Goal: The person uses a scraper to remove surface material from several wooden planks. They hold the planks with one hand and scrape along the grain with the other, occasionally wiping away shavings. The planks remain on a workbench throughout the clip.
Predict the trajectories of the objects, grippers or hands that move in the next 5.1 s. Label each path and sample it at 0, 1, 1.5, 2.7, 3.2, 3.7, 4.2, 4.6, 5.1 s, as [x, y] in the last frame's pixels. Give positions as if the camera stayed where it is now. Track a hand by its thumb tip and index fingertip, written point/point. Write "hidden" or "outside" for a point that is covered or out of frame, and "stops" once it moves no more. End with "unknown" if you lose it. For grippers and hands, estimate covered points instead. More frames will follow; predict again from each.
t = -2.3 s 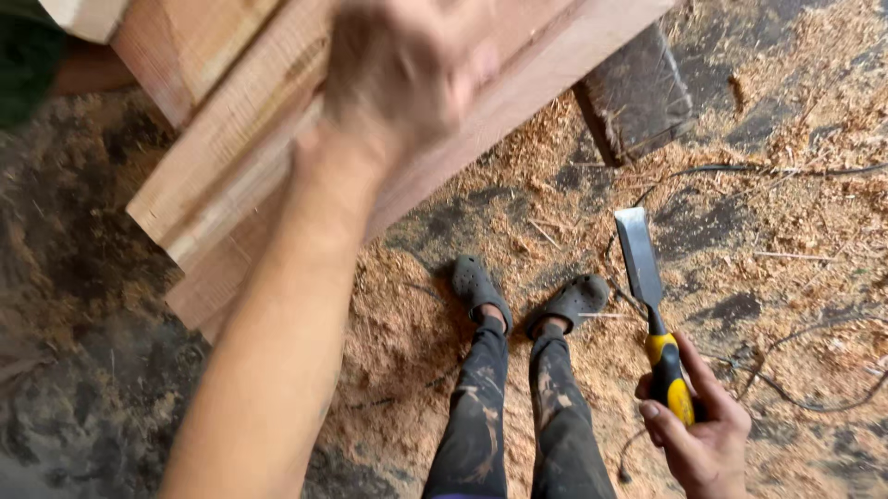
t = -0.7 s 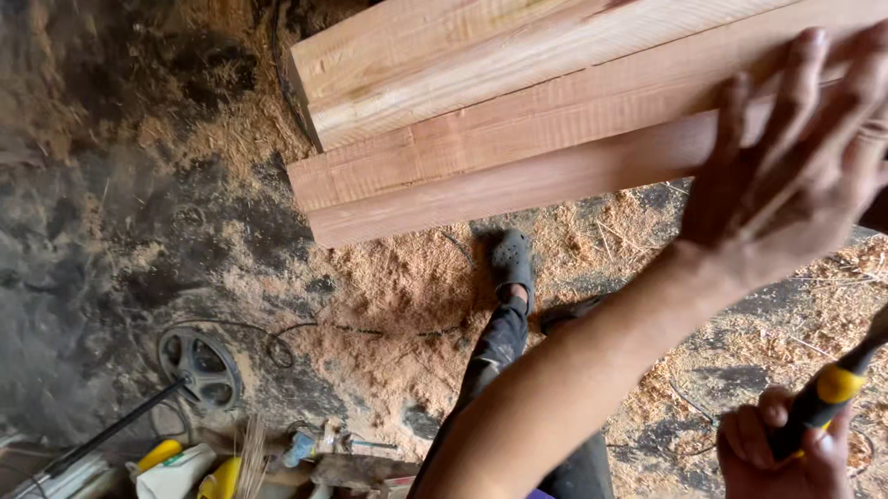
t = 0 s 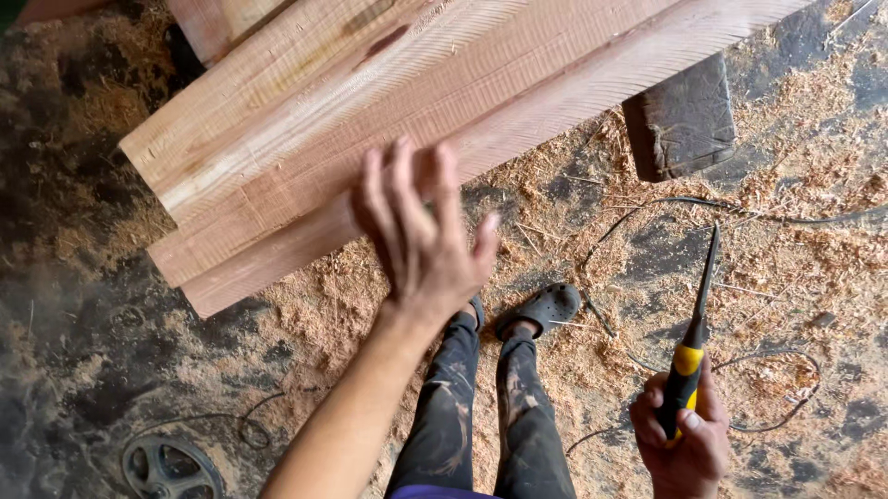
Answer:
chisel with black and yellow handle: [692, 340] [832, 268] outside outside outside outside outside [348, 20] [108, 99]
left hand: [495, 191]/[447, 134] [547, 148]/[450, 133] [668, 174]/[622, 143] outside [623, 75]/[589, 95] [544, 33]/[535, 55] [580, 103]/[585, 117] [417, 217]/[409, 226] [168, 245]/[171, 242]
right hand: [687, 413]/[682, 357] [844, 364]/[866, 282] outside outside outside outside outside [394, 30]/[354, 57] [71, 88]/[105, 113]

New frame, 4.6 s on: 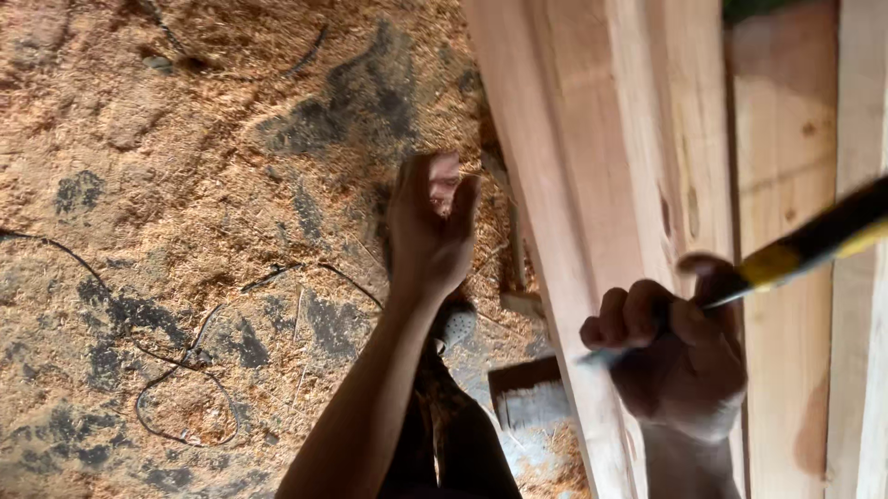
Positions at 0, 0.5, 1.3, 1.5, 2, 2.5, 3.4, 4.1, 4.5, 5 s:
chisel with black and yellow handle: [728, 286] outside outside outside outside outside [755, 92] [675, 267] [630, 247] [642, 261]
left hand: [468, 189]/[453, 170] outside outside outside outside outside outside [450, 19]/[455, 47] [503, 104]/[520, 114] [505, 106]/[520, 112]
right hand: [704, 312]/[699, 274] outside outside outside outside outside [799, 81]/[757, 116] [741, 331]/[717, 277] [649, 311]/[666, 261] [659, 327]/[680, 274]

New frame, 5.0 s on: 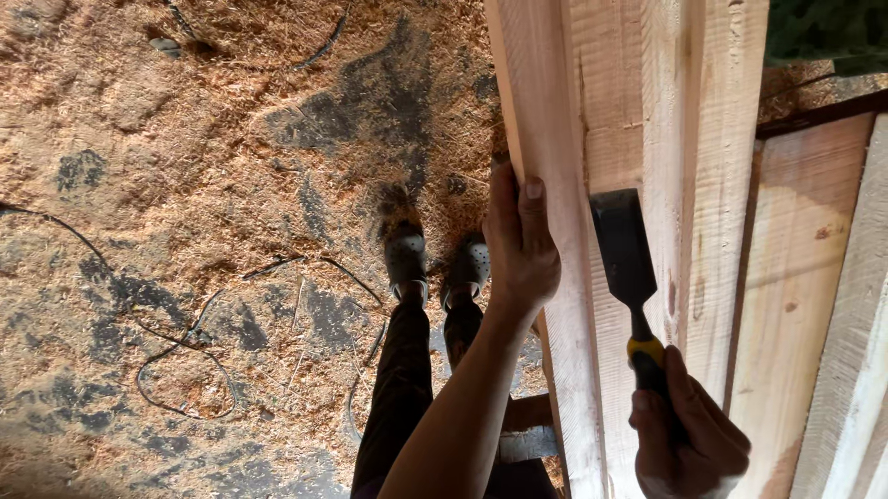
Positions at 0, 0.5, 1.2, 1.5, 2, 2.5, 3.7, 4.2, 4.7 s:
chisel with black and yellow handle: [640, 326] [631, 286] [643, 297] [660, 280] [678, 205] [625, 325] [612, 336] [621, 343] [592, 317]
right hand: [648, 391]/[673, 344] [637, 341]/[666, 302] [648, 353]/[677, 309] [664, 350]/[693, 306] [651, 297]/[674, 239] [632, 385]/[654, 339] [617, 396]/[635, 348] [628, 403]/[646, 355] [597, 381]/[614, 333]

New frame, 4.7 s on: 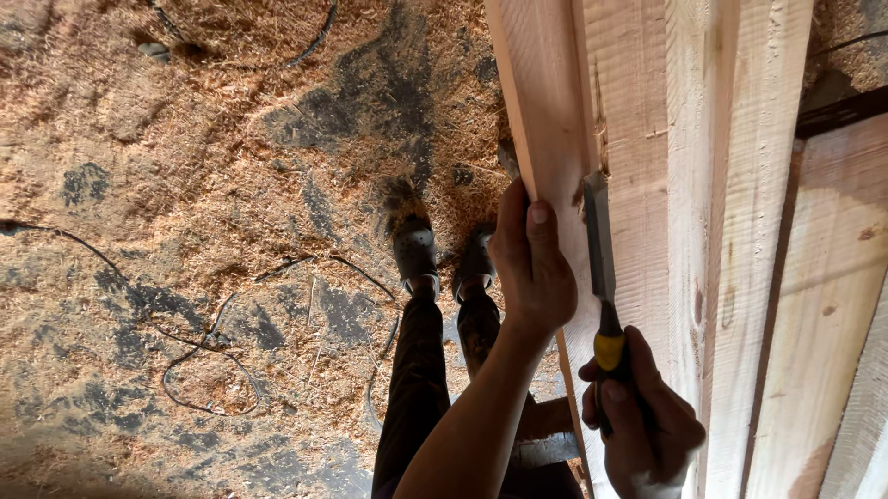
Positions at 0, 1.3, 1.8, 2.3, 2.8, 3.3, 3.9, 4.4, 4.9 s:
chisel with black and yellow handle: [609, 319] [592, 274] [593, 260] [586, 214] [648, 305] [650, 300] [641, 190] [652, 254] [660, 177]
left hand: [533, 203]/[554, 183] [531, 198]/[553, 192] [535, 198]/[556, 192] [565, 229]/[538, 181] [529, 186]/[546, 198] [535, 188]/[553, 174] [533, 184]/[554, 194] [536, 194]/[555, 172] [526, 188]/[558, 190]
right hand: [616, 387]/[632, 336] [602, 344]/[622, 289] [596, 318]/[613, 267] [597, 283]/[606, 225] [642, 370]/[685, 330] [644, 365]/[684, 325] [629, 279]/[677, 229] [638, 302]/[685, 245] [651, 283]/[695, 230]

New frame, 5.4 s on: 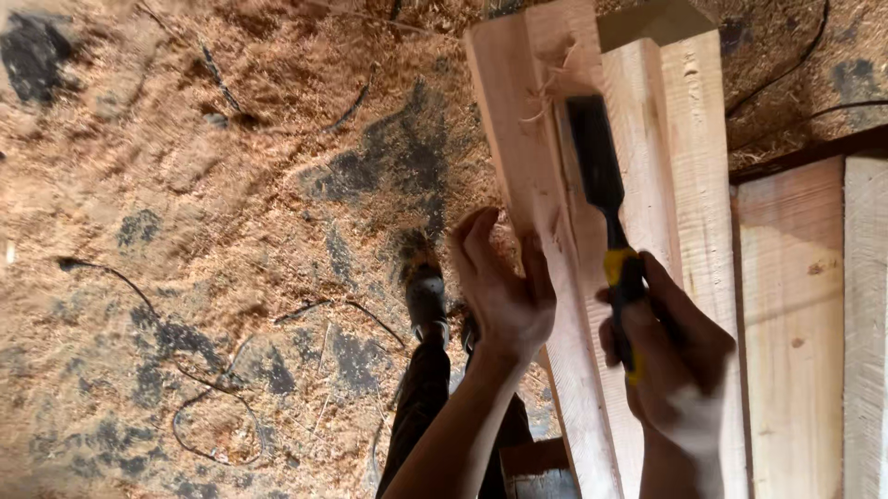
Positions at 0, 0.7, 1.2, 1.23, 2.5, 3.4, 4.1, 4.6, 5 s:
chisel with black and yellow handle: [616, 236] [662, 350] [606, 310] [598, 304] [603, 308] [563, 255] [558, 256] [604, 261] [619, 253]
left hand: [521, 229]/[509, 212] [519, 126]/[497, 58] [471, 166]/[458, 133] [472, 162]/[470, 137] [498, 159]/[520, 179] [495, 167]/[522, 174] [496, 164]/[519, 153] [493, 156]/[517, 138] [501, 156]/[529, 162]
right hand: [641, 310]/[645, 258] [669, 431]/[682, 372] [612, 391]/[633, 326] [609, 384]/[629, 319] [626, 380]/[634, 327] [582, 327]/[585, 277] [574, 311]/[565, 264] [600, 323]/[633, 281] [616, 315]/[645, 273]

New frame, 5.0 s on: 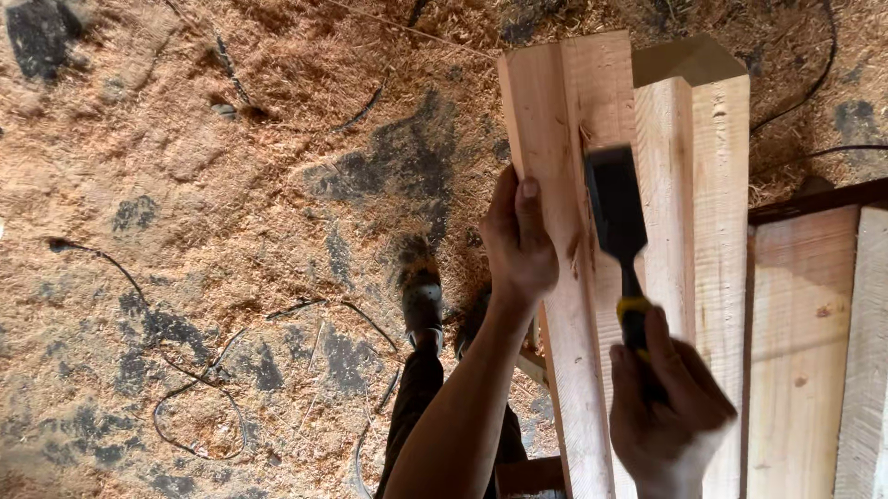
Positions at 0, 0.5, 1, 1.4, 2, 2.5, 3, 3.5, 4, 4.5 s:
chisel with black and yellow handle: [630, 284] [632, 260] [597, 123] [657, 281] [628, 263] [652, 302] [666, 383] [579, 320] [558, 209] [578, 307]
left hand: [521, 180]/[546, 187] [521, 178]/[541, 178] [522, 184]/[544, 178] [527, 183]/[526, 162] [523, 184]/[516, 159] [622, 143]/[537, 107] [424, 81]/[431, 62] [475, 105]/[515, 110] [468, 127]/[502, 148] [473, 117]/[509, 148]
right hand: [623, 344]/[655, 306] [628, 314]/[657, 266] [611, 199]/[642, 153] [656, 344]/[684, 304] [622, 312]/[655, 274] [633, 376]/[657, 320] [656, 460]/[657, 390] [587, 369]/[605, 325] [562, 288]/[588, 244] [586, 349]/[605, 304]

